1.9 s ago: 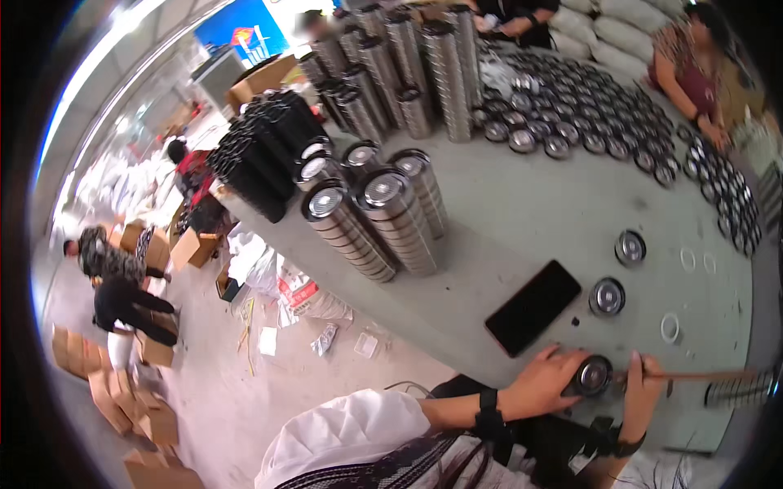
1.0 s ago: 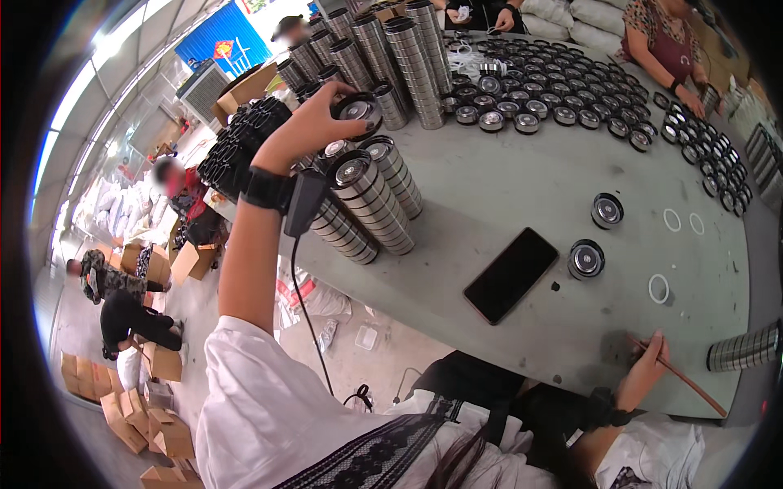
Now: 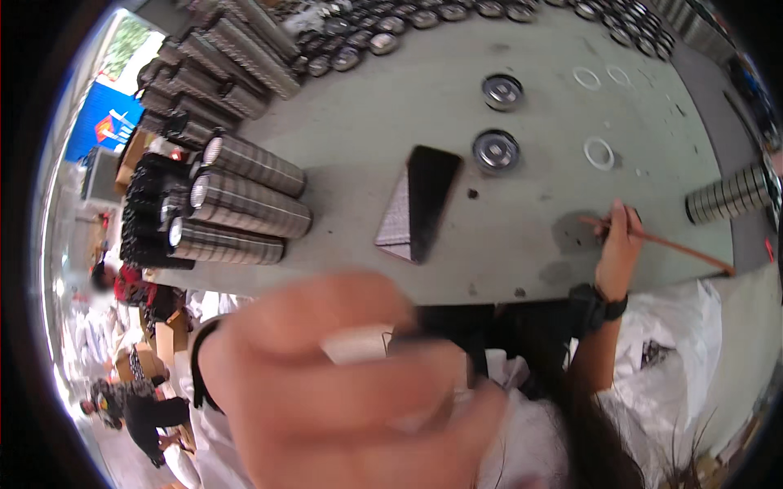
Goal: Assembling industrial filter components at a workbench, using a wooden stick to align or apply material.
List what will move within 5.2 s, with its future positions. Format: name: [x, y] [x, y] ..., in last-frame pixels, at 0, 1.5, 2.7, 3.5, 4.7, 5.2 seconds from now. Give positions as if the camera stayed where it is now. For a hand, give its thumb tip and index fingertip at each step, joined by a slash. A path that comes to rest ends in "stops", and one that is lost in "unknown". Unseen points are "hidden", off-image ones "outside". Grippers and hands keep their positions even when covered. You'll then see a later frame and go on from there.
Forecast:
long wooden stick: [658, 241] [629, 253] [633, 220] [621, 207] [627, 214] [628, 197]
round black and steel filter lid: [495, 150] [519, 256] [522, 257] [517, 257] [522, 248] [526, 248]
left hand: [391, 373]/[383, 342] [506, 293]/[506, 275] [512, 289]/[504, 276] [505, 289]/[491, 257] [526, 270]/[513, 218] [528, 272]/[513, 221]
right hand: [620, 202]/[608, 221] [557, 240]/[562, 266] [510, 215]/[535, 228] [512, 257]/[528, 259] [507, 239]/[529, 243] [505, 218]/[527, 219]

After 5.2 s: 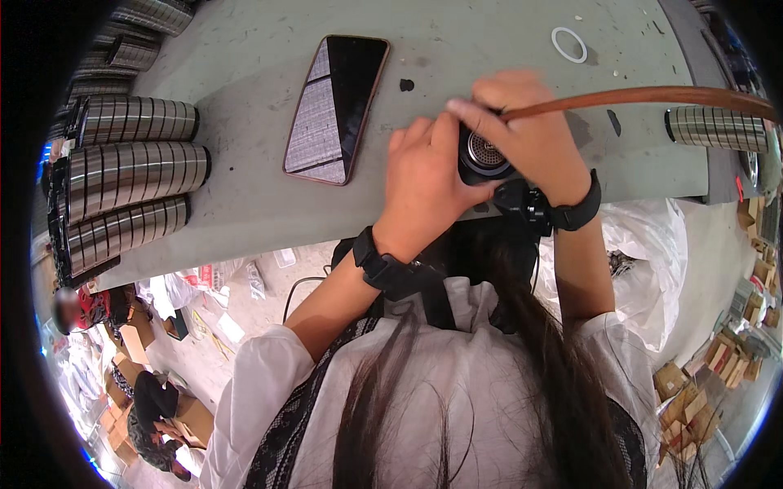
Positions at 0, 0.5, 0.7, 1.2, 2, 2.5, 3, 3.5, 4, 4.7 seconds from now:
long wooden stick: [630, 97] [558, 53] [616, 73] [541, 47] [633, 154] [635, 182] [624, 83] [634, 98] [646, 131] [634, 135]
round black and steel filter lid: [486, 149] [489, 146] [485, 148] [485, 146] [481, 149] [483, 143] [486, 145] [486, 143] [484, 149] [74, 127]
right hand: [460, 110]/[490, 111] [483, 104]/[508, 115] [458, 107]/[488, 110] [485, 125]/[506, 134] [452, 145]/[489, 136] [469, 175]/[506, 164] [498, 135]/[525, 137] [478, 103]/[505, 107] [540, 101]/[545, 120] [564, 85]/[565, 116]

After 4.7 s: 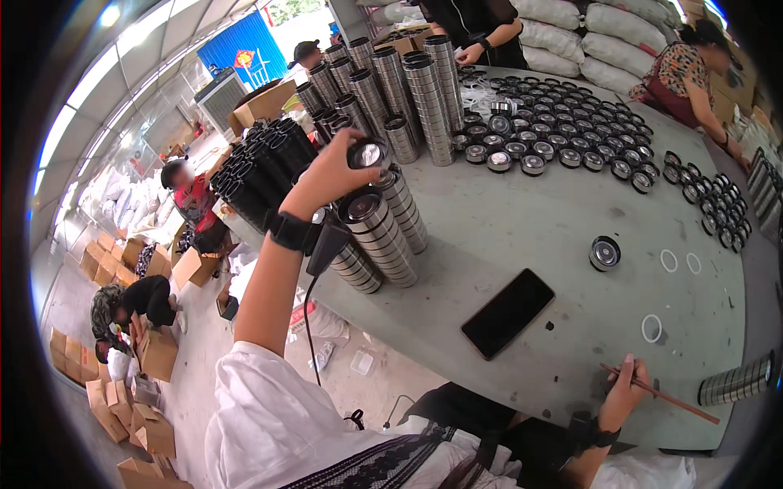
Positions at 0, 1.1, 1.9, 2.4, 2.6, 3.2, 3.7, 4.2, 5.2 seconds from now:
long wooden stick: [662, 395] [653, 388] [656, 387] [656, 386] [654, 387] [655, 384] [652, 382] [653, 383] [646, 398]
right hand: [633, 355]/[624, 376] [613, 348]/[605, 367] [613, 350]/[607, 368] [613, 348]/[606, 368] [611, 349]/[605, 366] [611, 346]/[605, 366] [608, 346]/[601, 367] [609, 346]/[603, 367] [637, 345]/[625, 348]

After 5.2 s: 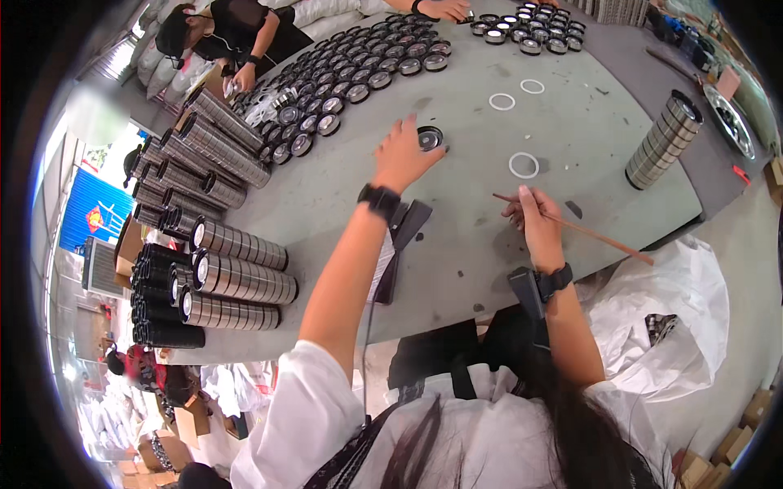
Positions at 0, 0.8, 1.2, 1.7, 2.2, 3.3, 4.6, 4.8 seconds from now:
long wooden stick: [575, 227] [564, 213] [566, 219] [555, 191] [519, 168] [509, 179] [559, 202] [554, 194]
round black and steel filter lid: [428, 139] [473, 250] [475, 250] [476, 249] [479, 249] [470, 252] stops
left hand: [439, 148]/[416, 117] [472, 284]/[466, 267] [474, 282]/[470, 268] [480, 278]/[468, 268] [481, 277]/[467, 269] [478, 276]/[447, 247] [478, 280]/[458, 243] [479, 278]/[461, 243]
right hand: [523, 191]/[515, 202] [483, 234]/[489, 252] [479, 242]/[490, 254] [478, 238]/[491, 248] [474, 217]/[494, 225] [439, 229]/[455, 230] [460, 258]/[467, 254] [466, 256]/[472, 253]

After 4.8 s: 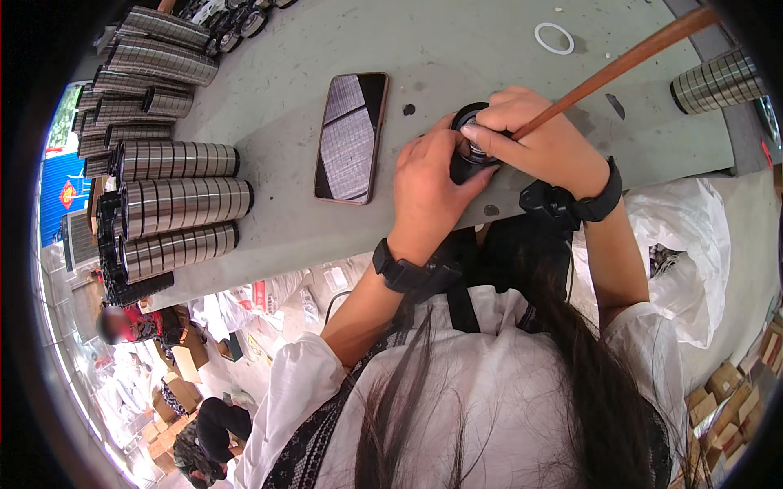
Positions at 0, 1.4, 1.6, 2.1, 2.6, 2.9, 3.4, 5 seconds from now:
long wooden stick: [606, 76] [570, 66] [547, 62] [539, 58] [530, 56] [525, 69] [522, 60] [558, 51]
left hand: [485, 170]/[463, 121] [486, 174]/[468, 154] [486, 172]/[467, 153] [487, 172]/[466, 149] stops
right hand: [474, 139]/[480, 136] [478, 125]/[493, 129] [482, 117]/[501, 123] [485, 104]/[505, 109] [484, 94]/[507, 102] [470, 125]/[494, 128] [480, 107]/[500, 110] [495, 94]/[515, 107]

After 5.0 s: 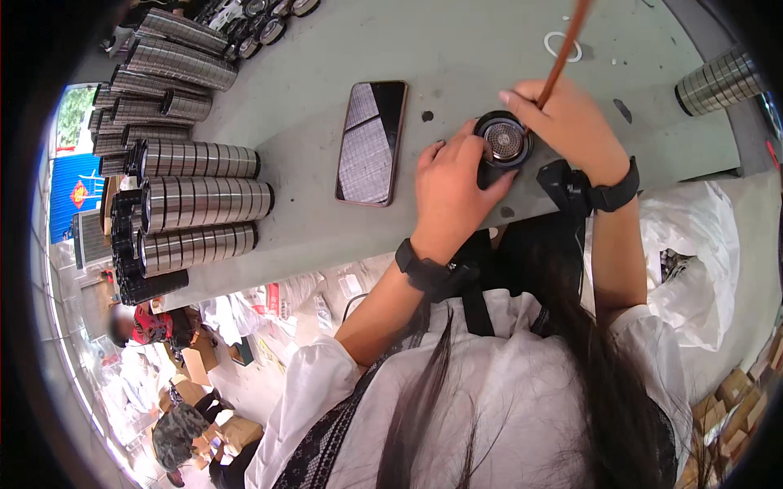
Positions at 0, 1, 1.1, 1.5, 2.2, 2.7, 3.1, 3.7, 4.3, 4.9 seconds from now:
long wooden stick: [562, 57] [640, 91] [642, 93] [644, 94] [640, 109] [639, 107] [638, 108] [638, 107] [635, 104] [639, 114]
round black and steel filter lid: [503, 141] [86, 235] [125, 215] [284, 148] [276, 119] [276, 119] [276, 119] [276, 119] [276, 119] hidden
round black and steel filter lid: hidden [297, 5] [297, 5] [297, 5] [297, 5] [297, 5] [301, 17] [310, 19] [452, 56] [455, 58]
round black and steel filter lid: hidden outside outside outside hidden hidden [283, 15] [295, 11] [447, 22] [450, 22]
left hand: [505, 175]/[483, 153] [136, 216]/[122, 242] [189, 205]/[162, 225] [318, 167]/[290, 162] [322, 0]/outside [296, 13]/[273, 17] [284, 22]/[279, 21] [300, 27]/[293, 23] [441, 53]/[436, 41] outside
right hand: [504, 101]/[523, 113] [580, 60]/[578, 84] [583, 61]/[581, 85] [573, 61]/[569, 85] [560, 70]/[566, 102] [559, 70]/[562, 100] [560, 72]/[561, 101] [558, 70]/[565, 101] [555, 68]/[557, 97] [555, 77]/[567, 108]

